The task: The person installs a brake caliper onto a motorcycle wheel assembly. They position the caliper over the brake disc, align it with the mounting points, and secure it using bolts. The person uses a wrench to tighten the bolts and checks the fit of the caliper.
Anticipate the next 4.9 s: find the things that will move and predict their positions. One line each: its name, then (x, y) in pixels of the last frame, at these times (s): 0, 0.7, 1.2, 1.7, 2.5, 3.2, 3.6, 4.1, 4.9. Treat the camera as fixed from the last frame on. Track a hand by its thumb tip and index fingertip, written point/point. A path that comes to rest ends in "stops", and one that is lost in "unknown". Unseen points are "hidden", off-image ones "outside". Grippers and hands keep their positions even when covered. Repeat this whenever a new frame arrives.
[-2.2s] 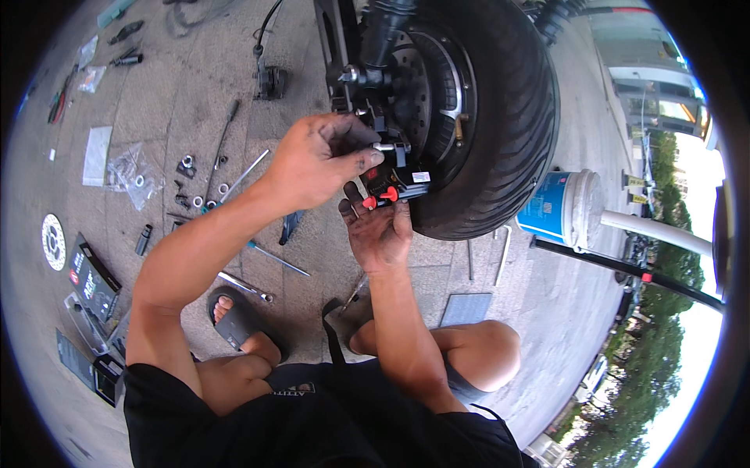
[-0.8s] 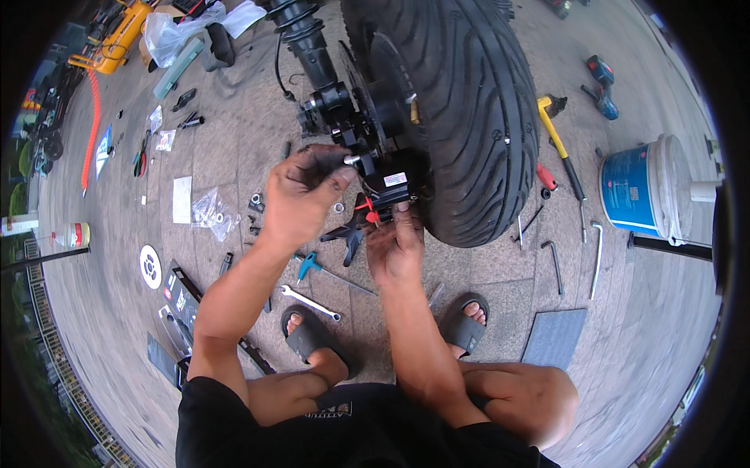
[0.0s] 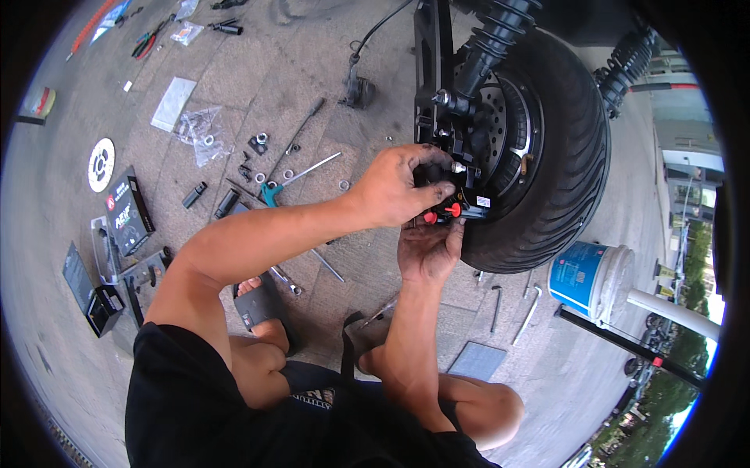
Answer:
black brake caliper with red caps: (462, 201) (477, 205) (480, 205) (467, 198) stops
silver caliper bolt: hidden hidden hidden hidden hidden (297, 155) (339, 153) (433, 188) (439, 190)
left hand: (447, 184)/(447, 171) (462, 180)/(462, 164) (470, 182)/(458, 170) (383, 156)/(379, 141) (282, 155)/(284, 141) (293, 171)/(297, 152) (333, 164)/(337, 153) (426, 195)/(427, 188) (432, 196)/(430, 189)

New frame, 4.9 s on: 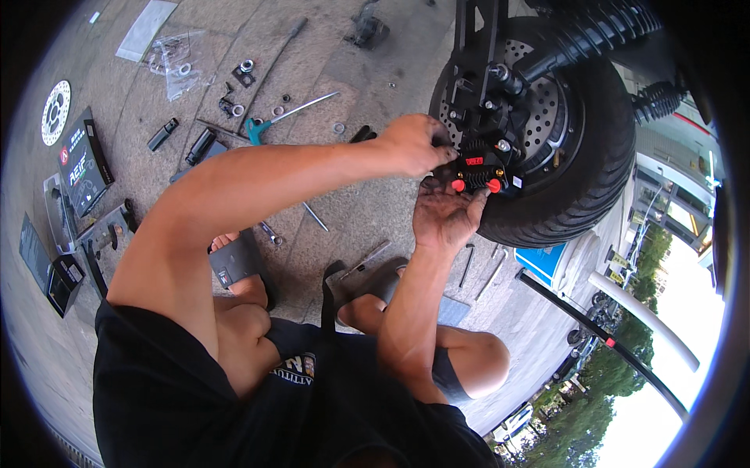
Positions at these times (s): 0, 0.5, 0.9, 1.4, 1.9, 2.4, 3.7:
black brake caliper with red caps: (482, 165) (491, 181) (495, 196) (492, 196) (486, 187) (491, 182) (496, 173)
silver caliper bolt: (454, 152) (460, 163) (459, 168) (457, 169) (455, 165) hidden hidden
left hand: (447, 157)/(442, 149) (453, 167)/(448, 165) (447, 175)/(453, 163) (448, 174)/(449, 161) (451, 170)/(445, 160) (453, 166)/(445, 161) (467, 159)/(457, 155)
right hand: (488, 192)/(473, 162) (494, 206)/(477, 176) (493, 218)/(473, 185) (490, 214)/(471, 184) (491, 218)/(473, 182) (492, 204)/(478, 178) (498, 197)/(482, 168)

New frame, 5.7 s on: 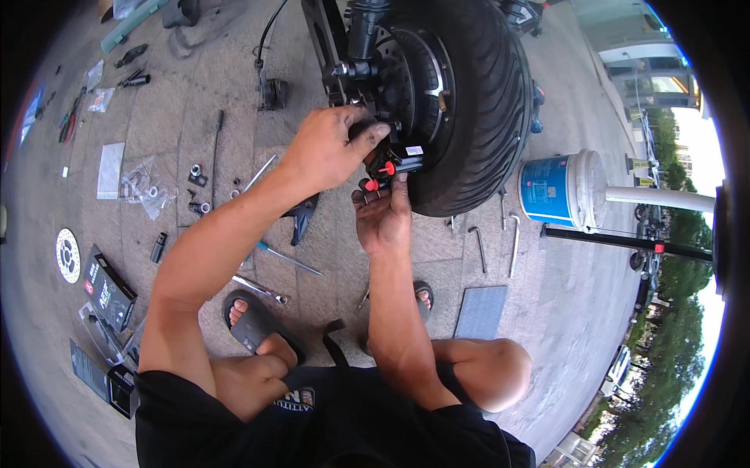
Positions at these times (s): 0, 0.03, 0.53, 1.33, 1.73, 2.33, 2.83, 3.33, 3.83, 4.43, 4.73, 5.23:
motorcycle wheel with black tire: (451, 99) (451, 99) (451, 99) (451, 99) (451, 99) (451, 99) (451, 99) (411, 107) (443, 98) (432, 117) (448, 104) (396, 115)
left hand: (384, 135)/(371, 124) (385, 136)/(371, 123) (368, 133)/(359, 129) (357, 129)/(348, 128) (352, 135)/(347, 126) (355, 129)/(350, 124) (361, 133)/(351, 127) (381, 340)/(371, 320) (350, 392)/(349, 385) (325, 385)/(325, 375) (336, 382)/(336, 371) (318, 380)/(317, 377)
right hand: (405, 176)/(387, 168) (404, 175)/(386, 167) (390, 174)/(378, 166) (374, 172)/(364, 168) (374, 175)/(366, 168) (376, 175)/(369, 165) (365, 200)/(348, 186) (427, 200)/(414, 184) (593, 219)/(543, 169) (470, 224)/(446, 205) (652, 269)/(633, 174) (409, 229)/(401, 218)

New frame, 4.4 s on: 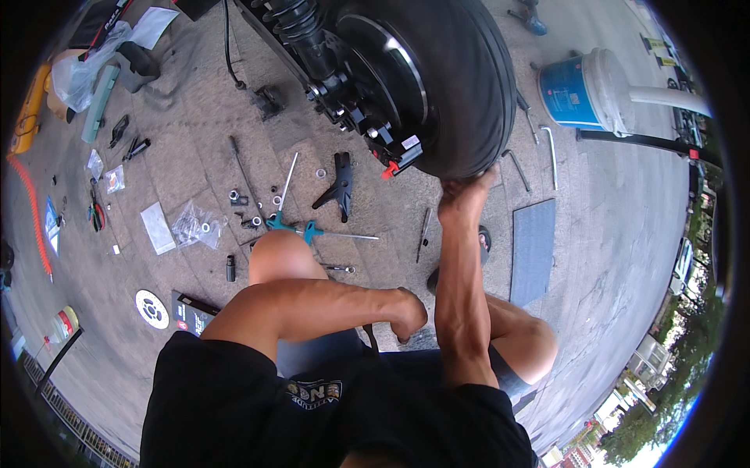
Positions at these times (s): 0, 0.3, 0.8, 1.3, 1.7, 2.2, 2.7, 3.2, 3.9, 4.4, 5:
motorcycle wheel with black tire: (424, 73) (429, 78) (392, 75) (417, 67) (392, 81) (383, 87) (408, 75) (414, 73) (407, 77) (406, 69) (414, 61)
left hand: (400, 337)/(399, 328) (409, 332)/(408, 322) (394, 336)/(392, 332) (405, 348)/(400, 343) (410, 326)/(408, 326) (409, 324)/(409, 323) (408, 340)/(409, 337) (411, 314)/(406, 312) (418, 312)/(414, 307) (395, 329)/(396, 327) (405, 307)/(403, 302)
right hand: (493, 167)/(467, 150) (663, 234)/(640, 126) (441, 179)/(432, 167) (556, 210)/(511, 160) (502, 206)/(490, 195) (445, 189)/(437, 181) (551, 205)/(508, 169) (566, 238)/(563, 219) (514, 260)/(521, 229) (427, 143)/(408, 139) (676, 252)/(641, 160)

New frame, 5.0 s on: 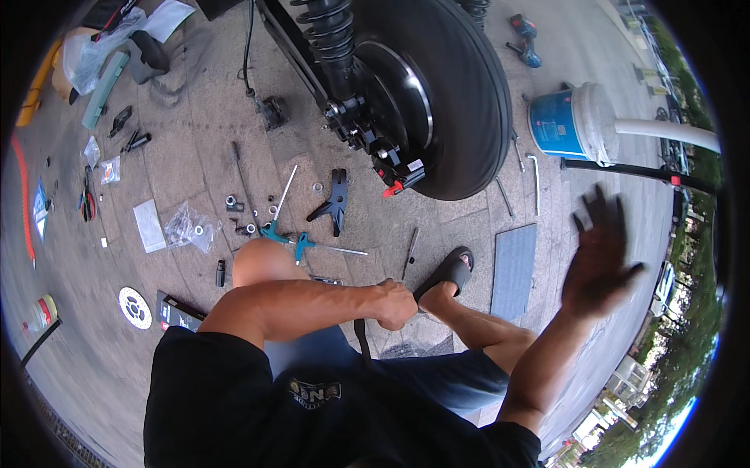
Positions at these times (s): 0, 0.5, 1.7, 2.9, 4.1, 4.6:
motorcycle wheel with black tire: (428, 94) (431, 90) (461, 74) (430, 92) stops
left hand: (393, 320)/(390, 315) (407, 312)/(406, 311) (486, 291)/(484, 279) (427, 310)/(434, 306) (416, 247)/(408, 233) (418, 266)/(411, 250)
right hand: (646, 263)/(617, 188) (487, 249)/(498, 219) (418, 175)/(429, 165) (497, 276)/(511, 254) (483, 219)/(497, 179) (463, 197)/(495, 162)

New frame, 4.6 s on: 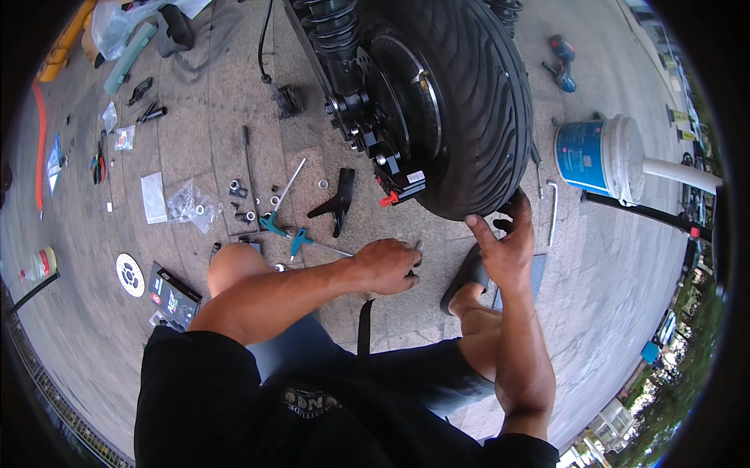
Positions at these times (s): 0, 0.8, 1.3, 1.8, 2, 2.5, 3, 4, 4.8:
motorcycle wheel with black tire: (445, 103) (437, 109) (426, 102) (433, 96) (433, 93) (434, 96) (438, 98) (443, 108) (443, 108)
left hand: (412, 283)/(408, 265) (412, 286)/(408, 269) (408, 292)/(407, 275) (406, 294)/(404, 277) (403, 293)/(401, 276) (416, 292)/(413, 274) (411, 309)/(412, 288) (382, 310)/(379, 293) (395, 306)/(391, 293)
right hand: (468, 219)/(511, 185) (467, 217)/(512, 180) (463, 230)/(487, 200) (456, 191)/(541, 146) (455, 189)/(531, 151) outside (451, 220)/(515, 184) (503, 170)/(507, 169) (514, 154)/(511, 152)

